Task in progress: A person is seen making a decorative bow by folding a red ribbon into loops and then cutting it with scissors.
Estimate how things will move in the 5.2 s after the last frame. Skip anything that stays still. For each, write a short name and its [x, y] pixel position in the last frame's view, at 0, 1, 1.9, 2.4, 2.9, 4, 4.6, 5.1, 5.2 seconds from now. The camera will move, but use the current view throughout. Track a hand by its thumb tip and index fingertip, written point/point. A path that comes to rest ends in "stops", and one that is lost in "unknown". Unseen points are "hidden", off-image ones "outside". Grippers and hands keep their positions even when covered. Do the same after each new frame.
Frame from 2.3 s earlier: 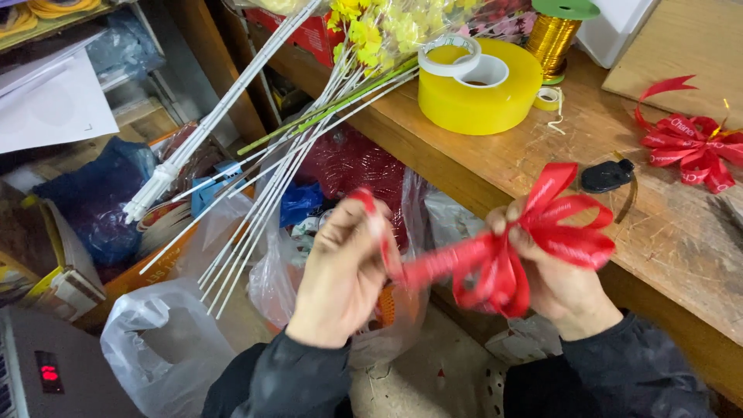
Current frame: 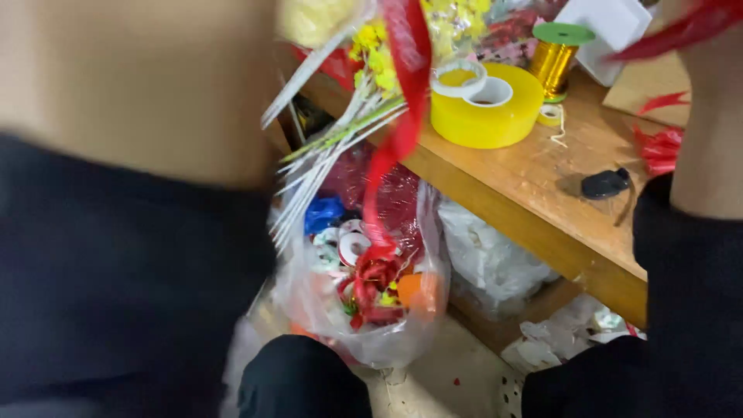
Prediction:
red printed ribbon bow: [685, 29] [541, 243] [550, 244] [518, 237] [492, 242] [491, 253] [489, 255] [519, 267] [528, 261]
left hand: [360, 22]/outside [408, 265]/[428, 257] [386, 163]/[373, 170] [447, 218]/[445, 206] [438, 241]/[430, 225] [467, 256]/[465, 226] [473, 264]/[471, 225] [447, 249]/[450, 234] [440, 246]/[447, 237]
right hand: [686, 48]/[550, 62] [532, 235]/[533, 229] [531, 228]/[547, 212] [499, 223]/[507, 216] [475, 242]/[477, 233] [472, 255]/[474, 244] [475, 256]/[475, 243] [500, 265]/[497, 250] [505, 260]/[500, 244]

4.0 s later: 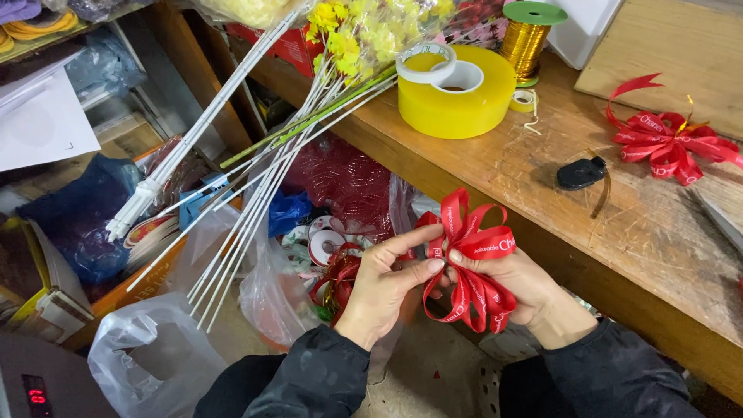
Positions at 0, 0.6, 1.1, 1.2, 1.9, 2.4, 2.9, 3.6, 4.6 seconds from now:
red printed ribbon bow: [464, 255] [462, 259] [494, 269] [503, 262] [559, 239] [521, 249] [485, 255] [480, 256] [511, 227]
left hand: [439, 262]/[436, 228] [445, 270]/[442, 228] [417, 253]/[421, 237] [410, 249]/[417, 239] [432, 270]/[441, 258] [449, 269]/[451, 239] [451, 279]/[448, 239] [460, 275]/[452, 230] [424, 253]/[428, 258]
right hand: [444, 258]/[446, 244] [448, 259]/[447, 243] [474, 268]/[470, 251] [479, 262]/[473, 244] [539, 246]/[537, 234] [494, 256]/[491, 241] [472, 261]/[468, 246] [459, 255]/[458, 245] [496, 222]/[499, 211]

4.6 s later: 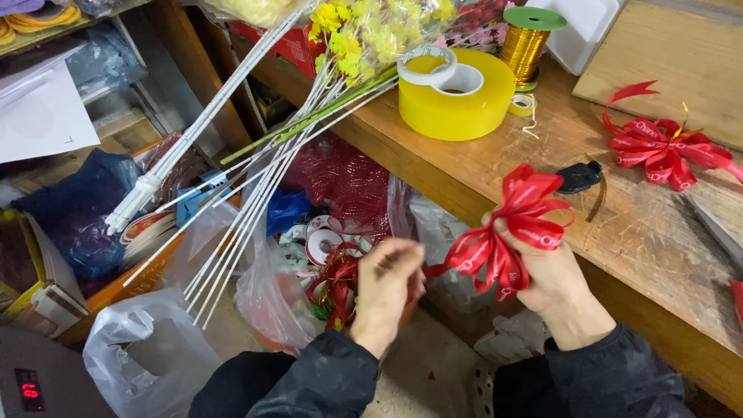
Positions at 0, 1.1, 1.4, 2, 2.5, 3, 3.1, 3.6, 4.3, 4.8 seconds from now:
red printed ribbon bow: [509, 229] [504, 234] [507, 253] [483, 262] [468, 267] [464, 267] [461, 265] [445, 262] [442, 248] [400, 238]
left hand: [423, 253]/[426, 258] [384, 226]/[388, 232] [370, 227]/[365, 233] [427, 258]/[425, 232] [440, 273]/[442, 241] [438, 272]/[443, 239] [436, 269]/[441, 232] [441, 277]/[427, 255] [430, 262]/[427, 258] [398, 244]/[390, 243]
right hand: [494, 223]/[498, 213] [483, 229]/[490, 218] [483, 255]/[484, 242] [460, 259]/[462, 247] [454, 263]/[444, 252] [452, 261]/[446, 248] [451, 262]/[454, 246] [438, 266]/[445, 238] [440, 260]/[456, 242] [595, 186]/[616, 195]

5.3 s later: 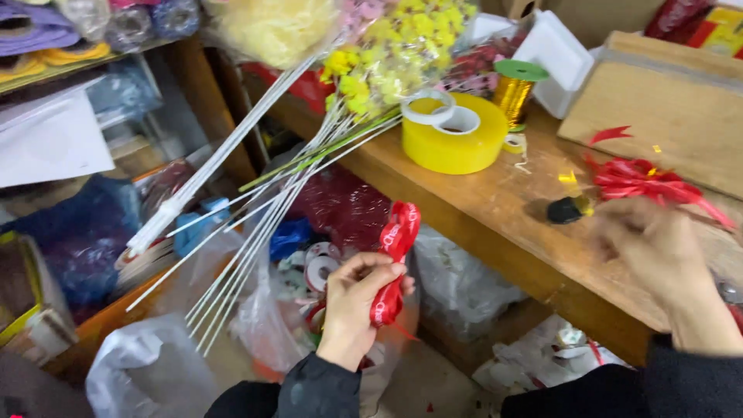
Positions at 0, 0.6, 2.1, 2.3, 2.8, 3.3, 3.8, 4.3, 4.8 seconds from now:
red printed ribbon bow: [395, 261] [400, 269] [417, 279] [419, 278] [414, 279] [421, 283] [421, 280] [418, 284] [428, 302]
gold twist tie: [578, 195] [429, 282] [437, 283] [436, 285] [443, 272] [445, 276] [450, 283] [455, 282] [458, 286]
left hand: [399, 264]/[391, 265] [407, 273]/[401, 272] [422, 286]/[412, 281] [419, 289]/[424, 281] [419, 279]/[420, 263] [429, 283]/[428, 267] [431, 282]/[430, 266] [426, 282]/[426, 264] [440, 292]/[442, 281]
right hand: [586, 231]/[582, 234] [456, 295]/[447, 291] [446, 289]/[440, 285] [444, 292]/[438, 288] [464, 281]/[452, 264] [453, 285]/[448, 271] [464, 276]/[453, 277] [453, 287]/[444, 270] [446, 303]/[439, 300]

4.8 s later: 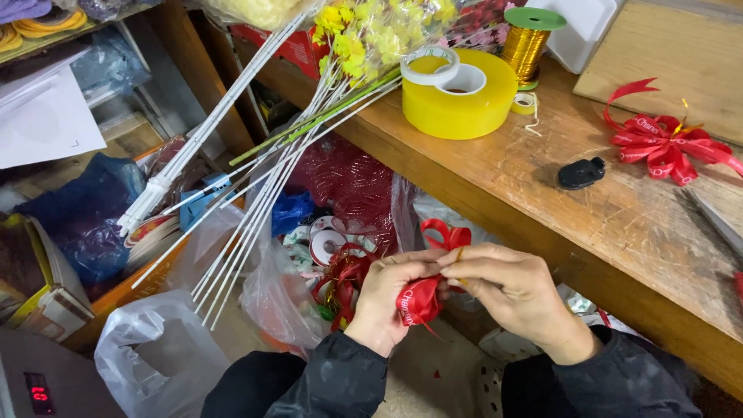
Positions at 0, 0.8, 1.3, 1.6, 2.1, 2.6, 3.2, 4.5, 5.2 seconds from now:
red printed ribbon bow: [430, 276] [447, 278] [461, 232] [466, 259] [446, 259] [439, 263] [446, 259] [456, 249] [464, 261]
gold twist tie: [457, 260] [463, 259] [467, 258] [466, 257] [465, 257] [465, 256] [476, 273] [453, 251] [462, 262]
left hand: [442, 266]/[445, 254] [457, 272]/[460, 262] [459, 271]/[461, 272] [468, 266]/[456, 258] [447, 265]/[440, 251] [454, 259]/[440, 242] [454, 255]/[440, 245] [447, 261]/[453, 244] [449, 252]/[420, 219]
right hand: [447, 278]/[439, 274] [455, 261]/[451, 255] [477, 247]/[485, 251] [477, 243]/[477, 242] [474, 243]/[473, 226] [461, 262]/[456, 257] [472, 248]/[464, 249] [453, 269]/[449, 247] [476, 241]/[473, 247]

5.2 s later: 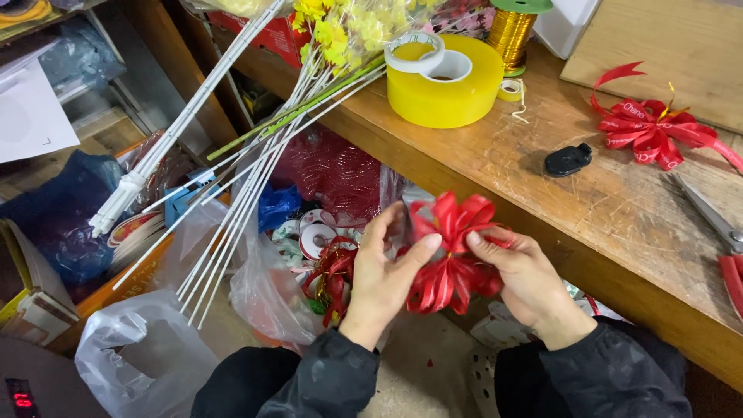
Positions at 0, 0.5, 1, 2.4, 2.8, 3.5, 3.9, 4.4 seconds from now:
red printed ribbon bow: [450, 253] [448, 247] [452, 263] [456, 263] [464, 261] [466, 259] [455, 244] [466, 252]
left hand: [435, 244]/[406, 211] [446, 256]/[428, 229] [463, 274]/[453, 252] [455, 257]/[448, 251] [466, 273]/[456, 248] [452, 263]/[456, 255] [446, 251]/[444, 242] [461, 266]/[457, 258]
right hand: [462, 232]/[460, 238] [470, 230]/[461, 231] [469, 249]/[469, 226] [453, 260]/[458, 223] [463, 244]/[474, 221] [471, 242]/[481, 220] [490, 251]/[466, 226] [474, 258]/[473, 254]

